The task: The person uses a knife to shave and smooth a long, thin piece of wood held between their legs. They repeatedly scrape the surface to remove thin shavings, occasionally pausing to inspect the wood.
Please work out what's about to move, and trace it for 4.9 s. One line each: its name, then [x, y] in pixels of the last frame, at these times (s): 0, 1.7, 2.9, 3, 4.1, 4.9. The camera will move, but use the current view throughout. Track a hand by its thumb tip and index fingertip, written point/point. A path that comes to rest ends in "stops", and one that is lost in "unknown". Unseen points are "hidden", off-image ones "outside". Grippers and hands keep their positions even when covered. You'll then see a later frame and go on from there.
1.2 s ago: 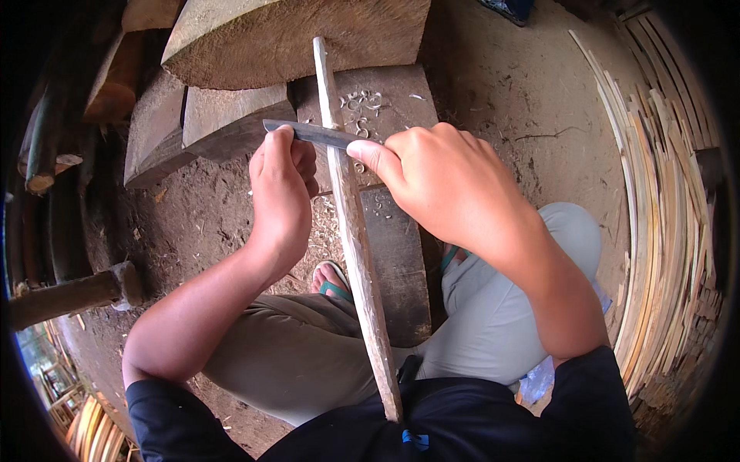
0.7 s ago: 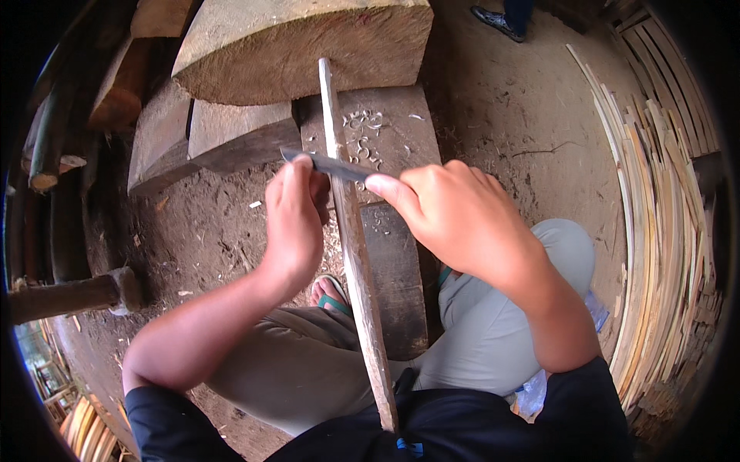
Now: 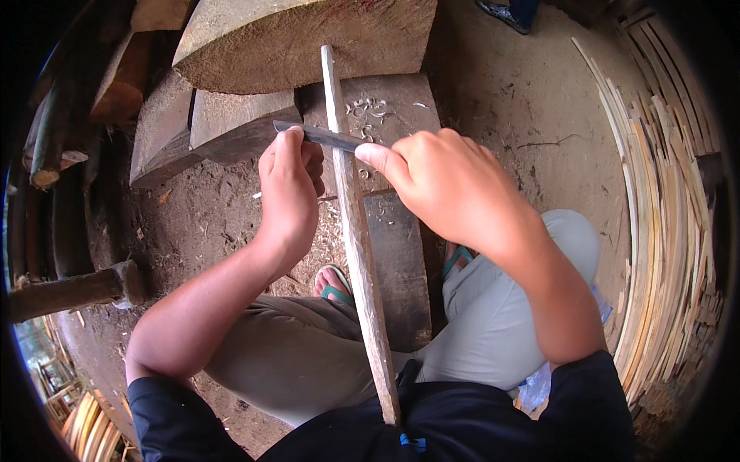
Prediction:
knife with dark steel blade: [334, 140] [344, 139] [345, 134] [340, 121] [337, 101] [337, 86]
left hand: [292, 128]/[300, 160] [300, 122]/[311, 152] [308, 121]/[313, 149] [302, 110]/[310, 139] [300, 91]/[317, 115] [300, 76]/[315, 102]
right hand: [377, 156]/[417, 190] [383, 151]/[419, 182] [380, 138]/[421, 170] [378, 131]/[420, 164] [370, 108]/[405, 142] [367, 92]/[402, 123]

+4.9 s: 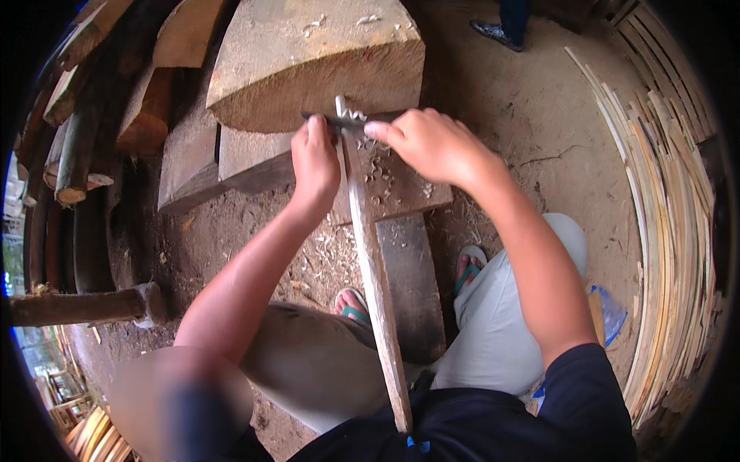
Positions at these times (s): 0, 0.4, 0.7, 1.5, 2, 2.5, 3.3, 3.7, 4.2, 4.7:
knife with dark steel blade: [349, 125] [347, 119] [349, 115] [361, 110] [352, 118] [363, 111] [361, 107] [369, 98] [369, 99] [374, 86]
long thin pale wooden stick: [370, 264] [370, 264] [370, 264] [365, 277] [365, 272] [363, 278] [365, 276] [371, 275] [370, 278] [375, 283]
left hand: [317, 117]/[331, 139] [315, 109]/[324, 130] [317, 104]/[326, 124] [351, 158]/[346, 142] [367, 143]/[348, 137] [350, 160]/[344, 149] [344, 144]/[353, 142] [335, 118]/[355, 142] [344, 121]/[354, 138] [356, 132]/[364, 150]
right hand: [374, 129]/[407, 154] [372, 125]/[410, 146] [371, 121]/[405, 142] [390, 121]/[428, 141] [380, 132]/[409, 140] [393, 127]/[422, 142] [393, 123]/[423, 138] [399, 115]/[428, 129] [399, 115]/[427, 131] [401, 107]/[430, 127]

